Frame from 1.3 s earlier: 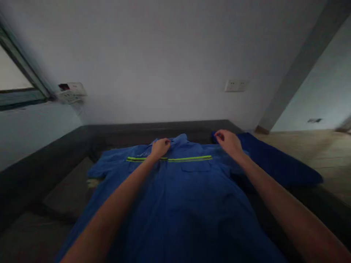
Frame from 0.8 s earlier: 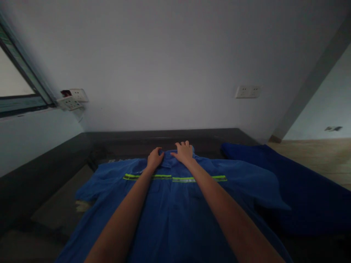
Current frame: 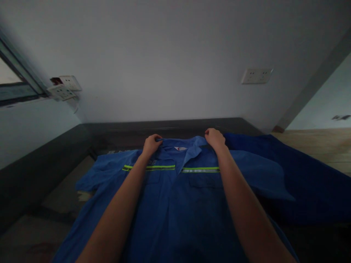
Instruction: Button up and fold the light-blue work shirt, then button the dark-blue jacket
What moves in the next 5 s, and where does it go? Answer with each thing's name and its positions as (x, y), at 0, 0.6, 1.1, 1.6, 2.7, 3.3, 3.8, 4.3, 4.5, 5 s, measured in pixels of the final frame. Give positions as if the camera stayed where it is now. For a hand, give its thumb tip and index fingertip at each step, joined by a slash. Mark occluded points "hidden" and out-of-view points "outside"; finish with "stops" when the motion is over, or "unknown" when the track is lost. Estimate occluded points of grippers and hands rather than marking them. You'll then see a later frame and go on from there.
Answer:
left hand: (161, 141)/(162, 138) (162, 139)/(162, 139) (165, 138)/(166, 138) (163, 138)/(164, 137) (161, 136)/(160, 139) (160, 140)/(158, 139) (159, 141)/(158, 138) (146, 140)/(148, 139) (154, 145)/(154, 143) (153, 143)/(150, 146)
right hand: (206, 135)/(205, 134) (205, 144)/(202, 136) (193, 136)/(198, 136) (198, 137)/(199, 138) (198, 143)/(199, 139) (197, 139)/(202, 139) (195, 141)/(194, 138) (197, 145)/(197, 145) (195, 150)/(194, 148) (193, 148)/(193, 145)

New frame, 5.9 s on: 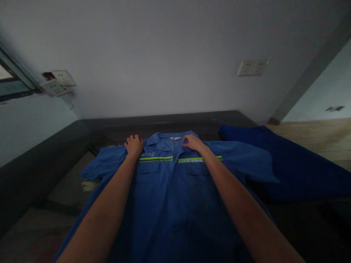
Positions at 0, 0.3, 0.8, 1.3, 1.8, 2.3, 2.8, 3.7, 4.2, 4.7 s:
light-blue work shirt: (171, 188) (172, 194) (173, 191) (173, 193) (174, 195) (172, 196) (171, 197) stops
left hand: (142, 140)/(139, 138) (149, 142)/(152, 138) (169, 157)/(169, 156) (169, 158)/(169, 157) (168, 156)/(170, 156) (167, 156)/(169, 156) (165, 157)/(168, 156) (166, 157)/(168, 153) (169, 158)/(169, 151) unknown
right hand: (184, 146)/(183, 143) (185, 152)/(178, 149) (177, 154)/(174, 153) (177, 153)/(172, 150) (176, 157)/(172, 154) (176, 155)/(169, 154) (171, 153)/(167, 156) (173, 157)/(169, 155) (172, 154)/(169, 153) (171, 153)/(168, 155)

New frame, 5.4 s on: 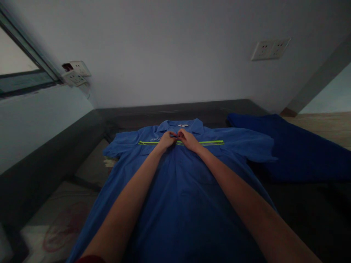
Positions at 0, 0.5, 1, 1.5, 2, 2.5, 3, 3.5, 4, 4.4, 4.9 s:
left hand: (178, 140)/(177, 136) (178, 141)/(177, 135) (176, 142)/(177, 136) (177, 138)/(177, 135) (177, 140)/(178, 136) (178, 139)/(177, 138) (177, 139)/(177, 138) (178, 138)/(177, 138) (176, 161)/(177, 153) (177, 168)/(178, 158) (175, 164)/(177, 158)
right hand: (179, 138)/(178, 137) (180, 138)/(179, 136) (181, 138)/(180, 136) (181, 138)/(178, 137) (183, 139)/(182, 137) (186, 137)/(185, 136) (194, 147)/(196, 139) (195, 147)/(196, 139) (196, 146)/(195, 142) (188, 162)/(186, 153) (179, 167)/(180, 160)

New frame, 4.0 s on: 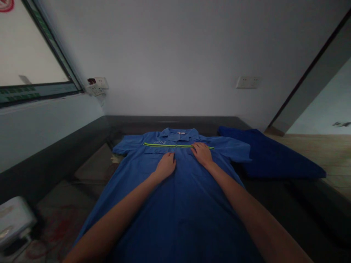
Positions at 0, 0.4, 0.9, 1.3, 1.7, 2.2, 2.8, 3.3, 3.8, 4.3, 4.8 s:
left hand: (175, 159)/(175, 154) (175, 165)/(176, 157) (173, 162)/(175, 158) (172, 160)/(177, 156) (175, 162)/(176, 159) (177, 162)/(177, 159) (176, 161)/(178, 159) (171, 158)/(178, 156) (175, 160)/(177, 158) stops
right hand: (191, 149)/(190, 146) (184, 161)/(183, 154) (177, 164)/(178, 158) (177, 162)/(178, 157) (183, 158)/(181, 159) (179, 165)/(179, 157) (182, 162)/(181, 155) (175, 164)/(179, 153) (185, 158)/(183, 156) (182, 160)/(180, 157) (180, 158)/(178, 158)

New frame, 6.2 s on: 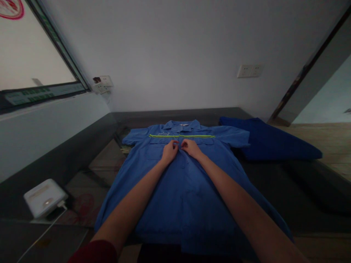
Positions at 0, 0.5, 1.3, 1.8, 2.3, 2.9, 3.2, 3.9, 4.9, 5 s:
left hand: (178, 147)/(179, 144) (178, 148)/(180, 145) (178, 149)/(179, 147) (178, 150)/(178, 149) (179, 148)/(177, 144) (180, 148)/(178, 150) (180, 149)/(178, 150) (179, 149)/(178, 144) (181, 151)/(183, 145) (182, 153)/(185, 147)
right hand: (182, 149)/(181, 147) (181, 149)/(179, 147) (180, 149)/(179, 147) (179, 146)/(177, 147) (181, 146)/(181, 146) (181, 145)/(182, 145) (180, 145)/(182, 146) (186, 146)/(183, 143) (193, 145)/(190, 140) (198, 149)/(197, 143)

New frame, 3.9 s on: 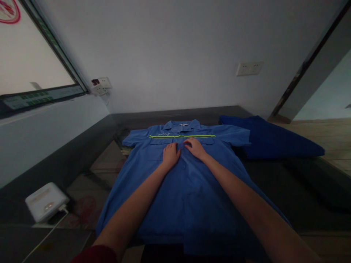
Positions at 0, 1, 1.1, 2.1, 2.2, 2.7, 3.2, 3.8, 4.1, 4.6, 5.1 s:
left hand: (179, 149)/(178, 144) (181, 151)/(183, 145) (182, 153)/(184, 147) (178, 151)/(181, 147) (178, 155)/(181, 153) (180, 165)/(182, 165) (183, 170)/(182, 168) (183, 168)/(182, 168) (183, 168)/(182, 168) (184, 167)/(183, 168) (184, 165)/(183, 166)
right hand: (185, 146)/(183, 143) (193, 145)/(190, 140) (198, 149)/(197, 142) (211, 156)/(210, 150) (208, 155)/(206, 152) (183, 175)/(189, 168) (191, 168)/(189, 167) (190, 166)/(187, 165) (187, 165)/(184, 164) (188, 165)/(186, 163) (188, 163)/(186, 161)

